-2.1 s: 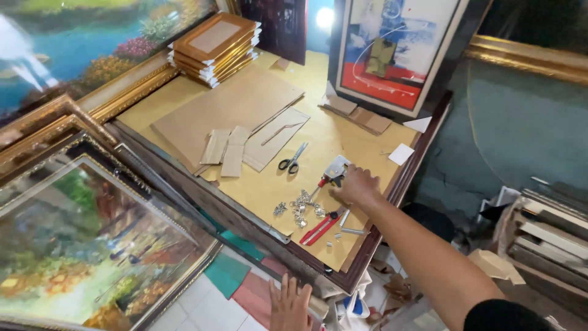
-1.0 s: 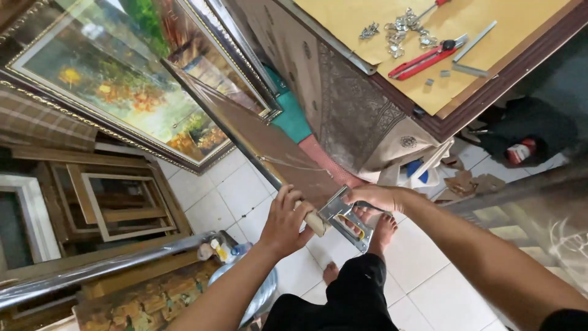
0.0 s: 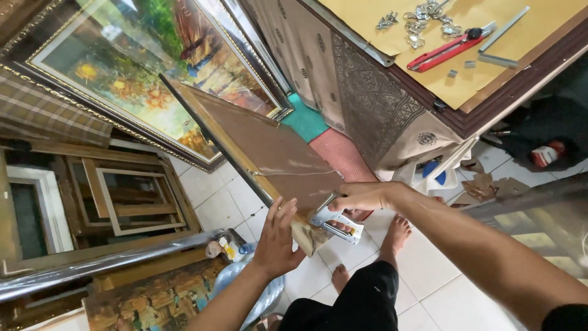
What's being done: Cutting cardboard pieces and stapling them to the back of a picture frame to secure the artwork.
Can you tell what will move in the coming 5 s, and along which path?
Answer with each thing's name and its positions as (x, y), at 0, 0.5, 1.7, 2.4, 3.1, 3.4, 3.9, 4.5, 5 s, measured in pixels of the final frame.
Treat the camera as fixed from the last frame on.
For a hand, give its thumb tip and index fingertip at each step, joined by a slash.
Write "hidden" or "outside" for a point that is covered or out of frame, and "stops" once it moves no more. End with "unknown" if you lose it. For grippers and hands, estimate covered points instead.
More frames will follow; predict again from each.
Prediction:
metal staple gun: (335, 223) (320, 228) (544, 2) outside outside stops
black-framed abstract picture: (266, 158) (254, 163) (326, 53) (305, 40) (241, 28) (256, 40) (240, 38) (233, 42) (238, 49)
small cardboard strip: outside outside outside outside outside outside outside (232, 5) (235, 12)
left hand: (307, 241)/(296, 209) (303, 245)/(288, 214) (412, 143)/(406, 111) (363, 122)/(367, 98) (222, 42)/(228, 63) (228, 63)/(232, 71) (200, 10)/(204, 17) (215, 7)/outside (222, 11)/(227, 4)
right hand: (328, 210)/(342, 212) (304, 219)/(310, 199) (528, 9)/(543, 23) outside outside outside outside outside outside

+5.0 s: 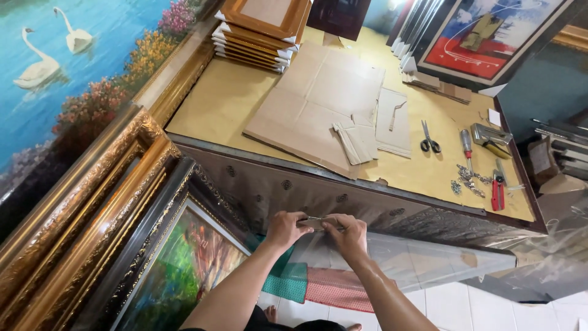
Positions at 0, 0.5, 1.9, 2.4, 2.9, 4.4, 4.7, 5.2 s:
metal staple gun: (492, 139) (492, 139) (492, 139) (492, 139) (500, 120) (334, 284) (335, 273) (327, 276)
black-framed abstract picture: (395, 260) (396, 262) (404, 259) (419, 244) (433, 229) (388, 291) (388, 291) (393, 293)
small cardboard strip: (317, 222) (320, 222) (325, 217) (323, 217) (321, 217) (308, 306) (311, 305) (315, 302)
left hand: (312, 229)/(308, 220) (313, 229)/(308, 218) (316, 211)/(321, 212) unknown
right hand: (322, 224)/(326, 225) (332, 234)/(340, 227) (421, 179)/(424, 171) (498, 149)/(496, 137) (497, 124)/(507, 120) (338, 280)/(328, 280) (329, 268)/(327, 273) (321, 274)/(321, 274)

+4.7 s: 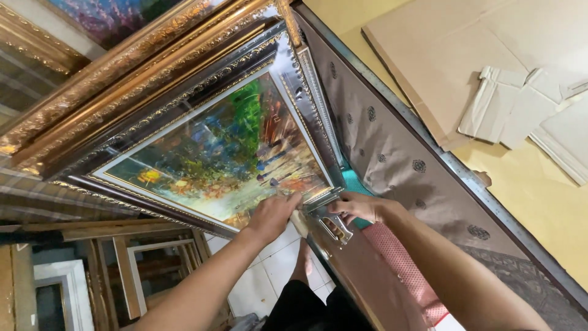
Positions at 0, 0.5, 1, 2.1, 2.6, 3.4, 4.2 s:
metal staple gun: (331, 216) (326, 215) (387, 188) (537, 185) stops
black-framed abstract picture: (363, 276) (359, 277) (375, 272) (400, 273) (379, 266) (390, 282) (407, 294)
small cardboard strip: (300, 222) (300, 221) (325, 204) (339, 164) (322, 161) (330, 179) (337, 185)
left hand: (284, 211)/(296, 203) (286, 209)/(299, 197) (317, 190)/(324, 194) (334, 171)/(340, 158) (333, 165)/(333, 162) (347, 181)/(358, 182) (326, 159)/(337, 171)
right hand: (327, 207)/(329, 213) (321, 207)/(326, 210) (380, 211)/(394, 191) (343, 147)/(345, 156) (322, 153)/(330, 156) (312, 171)/(328, 175) (362, 163)/(347, 169)

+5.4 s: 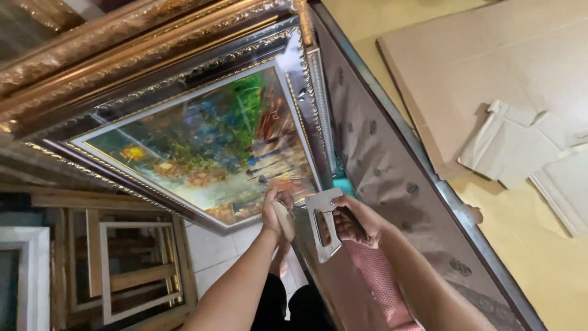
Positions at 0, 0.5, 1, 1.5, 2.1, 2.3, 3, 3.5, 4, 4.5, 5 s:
metal staple gun: (326, 221) (304, 235) (318, 223) (301, 229) (311, 229) (309, 230) (326, 221) (434, 212) (538, 228) (536, 237) (536, 237)
black-framed abstract picture: (335, 285) (331, 288) (332, 283) (331, 280) (331, 280) (331, 281) (330, 275) (365, 274) (423, 307) (407, 314) (378, 302)
small cardboard strip: (284, 221) (271, 225) (273, 225) (270, 227) (271, 226) (272, 227) (275, 224) (327, 203) (365, 178) (362, 172) (341, 183)
left hand: (275, 185)/(288, 206) (263, 191)/(275, 212) (264, 190)/(278, 207) (261, 191)/(274, 202) (258, 192)/(272, 207) (260, 191)/(275, 207) (264, 187)/(279, 206) (316, 165)/(324, 185) (362, 149)/(366, 166) (335, 183)/(341, 176) (382, 310)/(425, 300)
right hand: (327, 200)/(330, 216) (300, 214)/(319, 228) (318, 234)/(308, 224) (300, 201)/(302, 224) (323, 229)/(316, 218) (306, 204)/(307, 216) (323, 210)/(323, 213) (421, 238)/(442, 211) (500, 235)/(544, 223) (401, 253)/(424, 250) outside

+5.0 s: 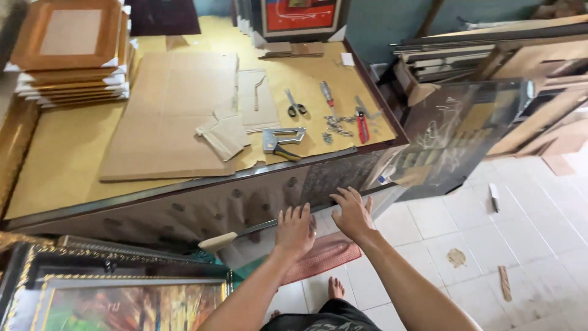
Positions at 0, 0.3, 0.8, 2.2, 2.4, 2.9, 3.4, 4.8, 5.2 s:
black-framed abstract picture: (308, 234) (310, 242) (332, 230) (380, 162) (357, 177) (317, 225) (300, 232) (284, 222) (284, 222)
small cardboard strip: (218, 242) (223, 249) (229, 264) hidden hidden hidden hidden hidden hidden
creased cardboard strip: (221, 138) (221, 138) (221, 138) (221, 138) (221, 138) (221, 138) (221, 138) (290, 177) (358, 172)
left hand: (312, 233)/(308, 205) (358, 220)/(351, 201) (395, 189)/(381, 186) (384, 157)/(361, 168) (325, 195)/(313, 198) (194, 226)/(177, 231) (190, 252)/(163, 245) (291, 194)/(286, 189) (361, 175)/(348, 171)
right hand: (335, 212)/(331, 198) (373, 214)/(369, 199) (441, 172)/(456, 161) (483, 94)/(500, 55) (439, 106)/(441, 74) (285, 213)/(294, 192) (270, 220)/(275, 206) (289, 204)/(285, 204) (386, 173)/(395, 163)

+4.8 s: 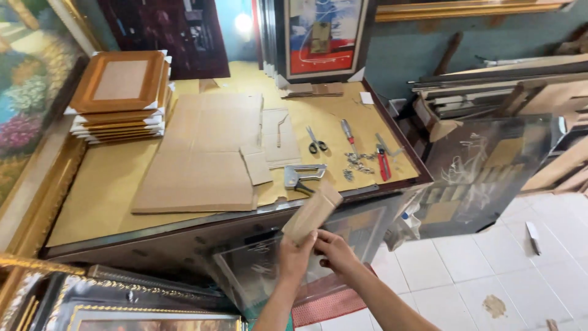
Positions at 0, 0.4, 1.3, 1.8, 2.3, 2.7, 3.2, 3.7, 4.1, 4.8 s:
metal staple gun: (303, 177) (303, 177) (303, 177) (303, 177) (303, 177) (303, 177) (303, 177) (294, 175) (303, 171) (420, 209)
black-framed abstract picture: (303, 256) (303, 256) (318, 273) (317, 269) (319, 270) (320, 269) (322, 270) (294, 264) (303, 257) (325, 268)
creased cardboard strip: (311, 212) (380, 208) (396, 223) (396, 222) (394, 230) (395, 230) (400, 227) hidden hidden (397, 231)
left hand: (313, 232)/(308, 226) (385, 213)/(370, 208) (418, 222)/(409, 213) (418, 223)/(402, 217) (428, 228)/(417, 222) (425, 232)/(417, 222) (420, 229)/(412, 225) (401, 212)/(390, 212) (402, 207)/(395, 209) (420, 224)/(413, 217)
right hand: (311, 242)/(307, 241) (411, 212)/(420, 200) (420, 221)/(420, 219) (426, 241)/(435, 219) (411, 238)/(412, 225) (419, 238)/(413, 216) (399, 180)/(388, 180) (315, 191)/(306, 169) (322, 179)/(324, 174) (434, 190)/(432, 193)

